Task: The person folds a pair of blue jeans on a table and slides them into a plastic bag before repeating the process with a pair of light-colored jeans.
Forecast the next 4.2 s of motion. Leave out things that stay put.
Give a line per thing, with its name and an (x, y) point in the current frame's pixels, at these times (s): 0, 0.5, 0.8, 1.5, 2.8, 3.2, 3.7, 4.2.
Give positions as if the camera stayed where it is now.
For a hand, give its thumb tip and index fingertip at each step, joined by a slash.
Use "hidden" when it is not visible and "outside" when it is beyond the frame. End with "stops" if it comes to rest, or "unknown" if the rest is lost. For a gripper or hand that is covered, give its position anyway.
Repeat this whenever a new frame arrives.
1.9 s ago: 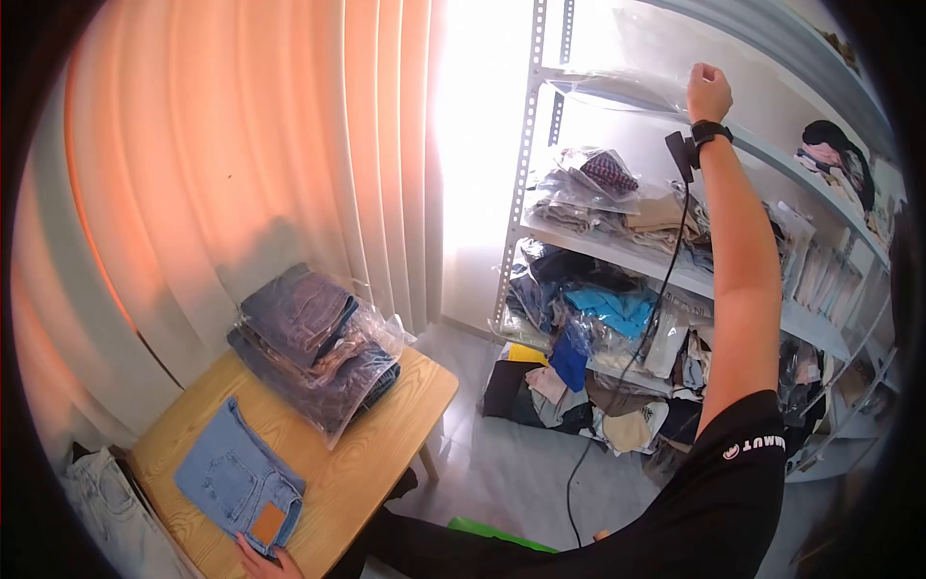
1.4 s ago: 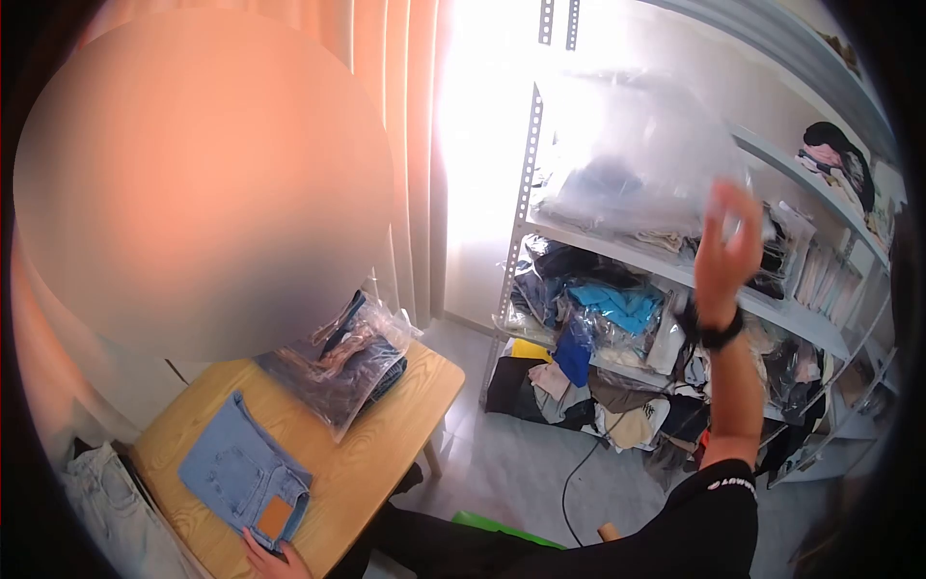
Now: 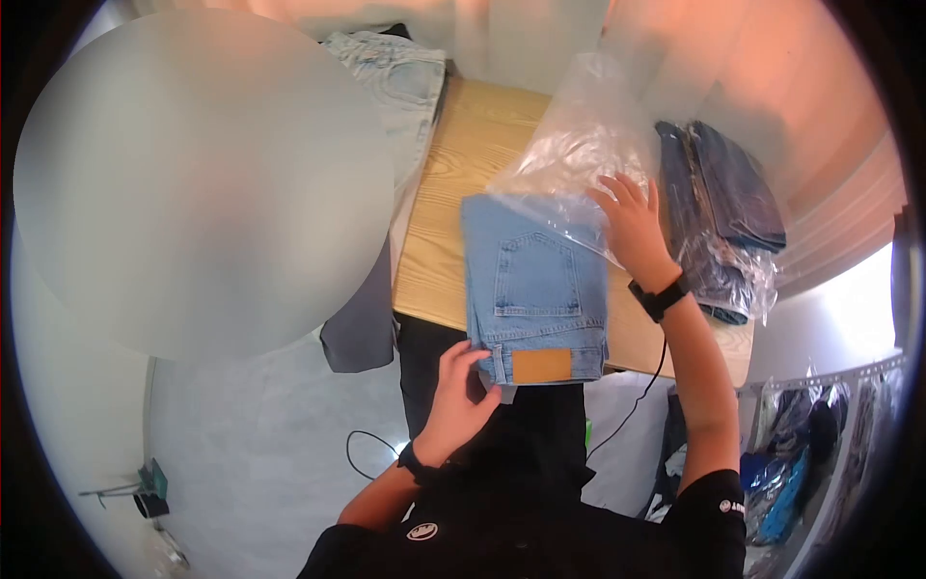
blue jeans with tan patch: (535, 287) (540, 338) (535, 396) (593, 429) (621, 372) (611, 378) (605, 369) (608, 410)
clear plastic zip bag: (579, 156) (582, 192) (582, 192) (582, 192) (599, 240) (595, 254) (566, 279) (547, 272)
left hand: (496, 388)/(484, 351) (516, 393)/(501, 344) (517, 475)/(497, 397) (538, 330)/(546, 318) (565, 378)/(611, 367) (524, 377)/(520, 363) (557, 432)/(567, 437) (554, 397)/(536, 343)
right hand: (611, 220)/(595, 192) (596, 369)/(595, 336) (567, 437)/(567, 400) (596, 498)/(610, 456) (629, 438)/(655, 393) (611, 446)/(639, 405) (602, 426)/(635, 389) (622, 448)/(619, 407)

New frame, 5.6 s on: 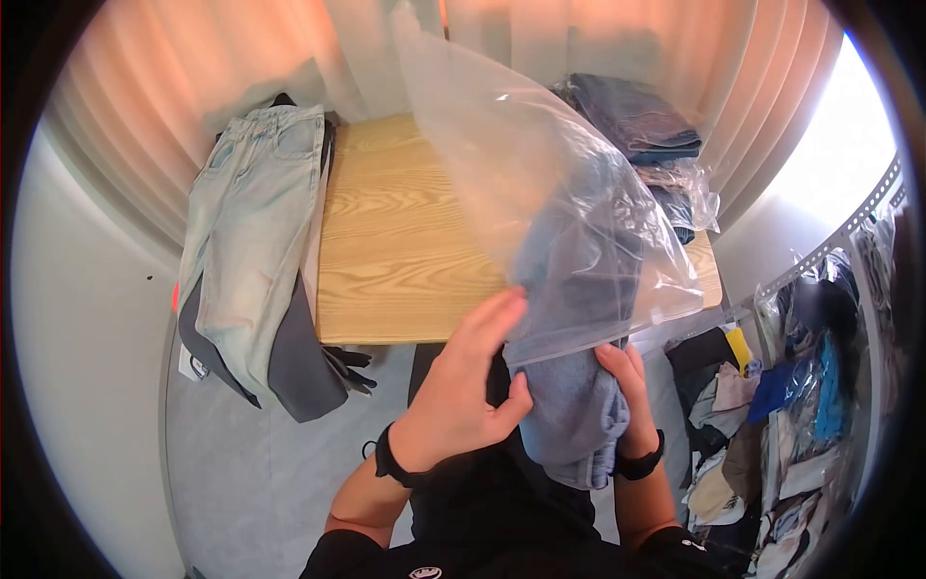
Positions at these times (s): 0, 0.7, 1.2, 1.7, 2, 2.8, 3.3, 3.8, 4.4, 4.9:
blue jeans with tan patch: (576, 311) (477, 312) (477, 294) (475, 227) (475, 227) (465, 238) (466, 237) (479, 270) (547, 239) (620, 94)
clear plastic zip bag: (557, 203) (477, 237) (480, 246) (496, 262) (497, 258) (465, 272) (480, 277) (512, 301) (574, 241) (645, 107)
left hand: (522, 373)/(517, 299) (433, 342)/(460, 324) (450, 345)/(477, 333) (429, 364)/(432, 346) (399, 361)/(415, 355) (542, 399)/(543, 416) (458, 379)/(462, 405) (485, 450)/(477, 454) (537, 444)/(544, 430) (442, 286)/(445, 289)
right hand: (603, 344)/(579, 324) (546, 374)/(580, 327) (539, 354)/(523, 357) (538, 361)/(529, 347) (634, 324)/(622, 335) (553, 396)/(547, 409) (604, 371)/(605, 393) (632, 359)/(603, 358) (622, 270)/(611, 256) (665, 107)/(654, 109)

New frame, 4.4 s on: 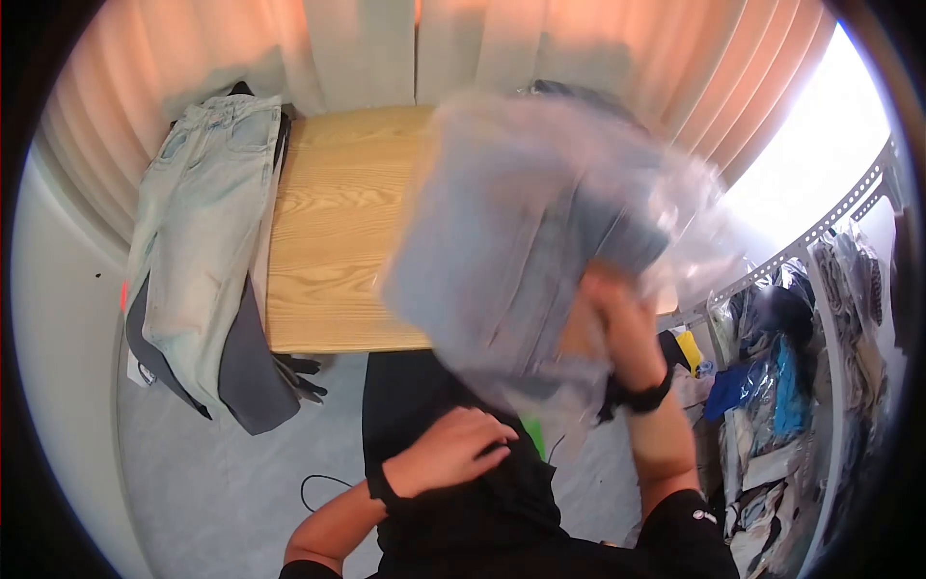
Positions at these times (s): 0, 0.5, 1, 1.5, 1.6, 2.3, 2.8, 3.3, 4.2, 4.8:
blue jeans with tan patch: (514, 246) (585, 103) (587, 117) stops
clear plastic zip bag: (543, 249) (610, 117) (609, 134) stops
light faded jeans: (200, 232) (200, 232) (200, 232) (200, 232) (195, 207) (235, 225) (281, 309) (300, 298) (309, 305) (278, 291)
left hand: (505, 453)/(511, 439) (400, 293)/(402, 296) (381, 289)/(387, 289) (265, 187)/(254, 180) (255, 177)/(249, 177) (329, 195)/(327, 201) (410, 387)/(416, 369) (354, 384)/(360, 354) (234, 430)/(231, 427) (121, 396)/(112, 418)
right hand: (595, 280)/(582, 266) (630, 119)/(620, 120) (652, 168)/(641, 170) (526, 290)/(529, 270) (525, 292)/(528, 272) (528, 288)/(531, 271) (395, 221)/(416, 194) (460, 183)/(468, 187) (485, 216)/(507, 179) (528, 173)/(517, 169)

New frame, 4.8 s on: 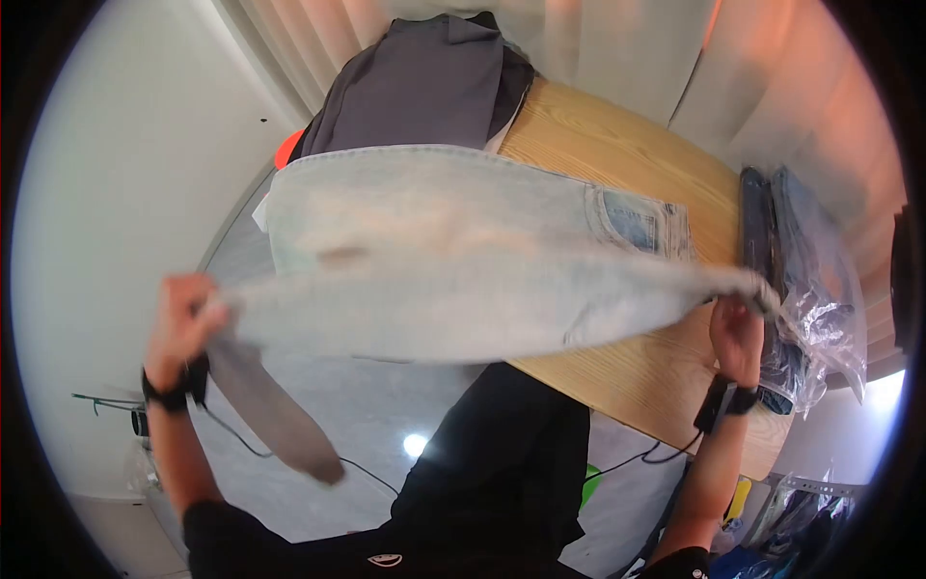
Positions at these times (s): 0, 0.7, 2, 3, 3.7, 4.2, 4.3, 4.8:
light faded jeans: (463, 268) (467, 242) (515, 352) (494, 355) (522, 369) (497, 357) (497, 361) (592, 373)
left hand: (229, 311)/(207, 314) (357, 320)/(387, 332) (429, 400)/(412, 366) (322, 359)/(319, 319) (444, 418)/(452, 404) (296, 268)/(298, 266) (332, 247)/(332, 236) (327, 254)/(319, 269)
right hand: (750, 290)/(745, 279) (674, 261)/(669, 265) (787, 428)/(795, 423) (787, 422)/(789, 425) stops

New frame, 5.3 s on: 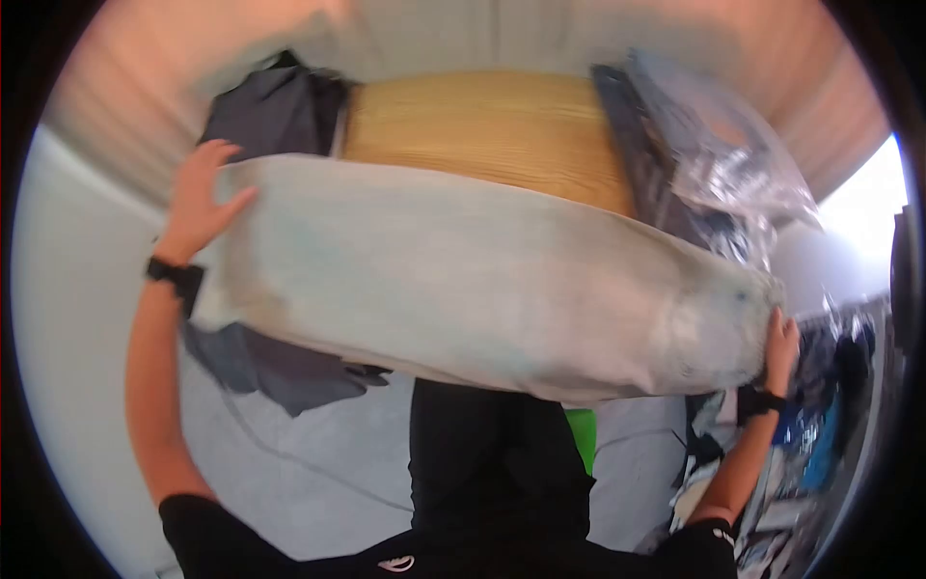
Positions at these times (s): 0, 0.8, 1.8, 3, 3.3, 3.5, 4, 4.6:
light faded jeans: (485, 278) (458, 288) (476, 293) (569, 309) (570, 311) (571, 313) (568, 321) (466, 300)
left hand: (244, 187)/(234, 145) (228, 262)/(212, 264) (217, 278)/(233, 266) (496, 366)/(546, 343) (488, 378)/(541, 358) (498, 384)/(543, 353) (434, 344)/(414, 297) (315, 287)/(336, 276)
right hand: (777, 309)/(781, 323) (775, 304)/(775, 309) (772, 394)/(764, 379) (761, 392)/(756, 366) (758, 390)/(752, 366) (760, 390)/(754, 366) (793, 396)/(786, 362) (510, 408)/(508, 356)

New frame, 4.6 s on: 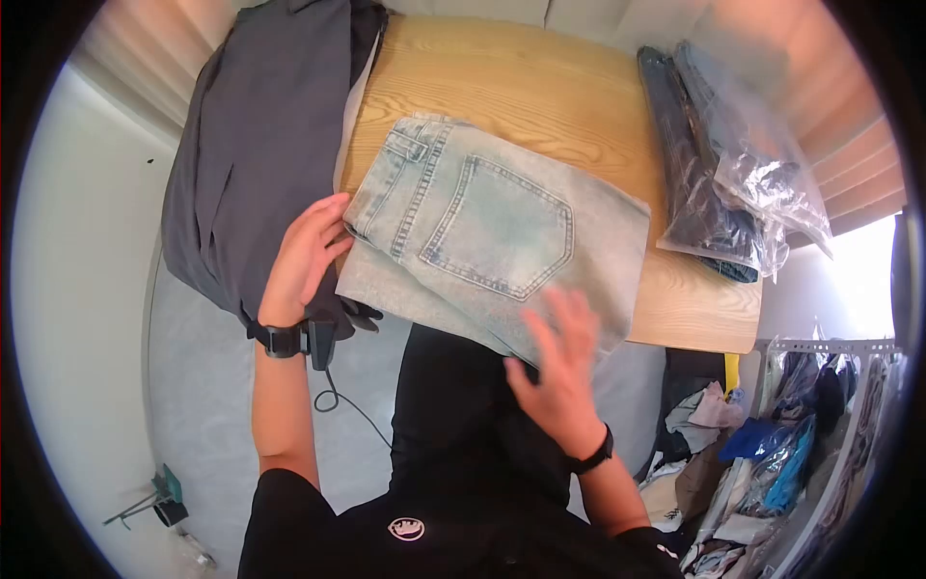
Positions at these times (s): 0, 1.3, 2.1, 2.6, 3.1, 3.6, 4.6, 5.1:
light faded jeans: (495, 239) (484, 201) (495, 231) (482, 212) (477, 213) (483, 189) (592, 171) (592, 171)
left hand: (326, 202)/(349, 196) (431, 272)/(403, 225) (390, 126)/(413, 106) (402, 112)/(393, 110) (393, 114)/(393, 113) (389, 95)/(395, 97) (393, 96)/(395, 94) (392, 106)/(394, 102)
right hand: (521, 364)/(533, 306) (547, 296)/(577, 255) (604, 180)/(596, 134) (593, 140)/(573, 123) (490, 259)/(478, 200) (528, 334)/(506, 280) unknown

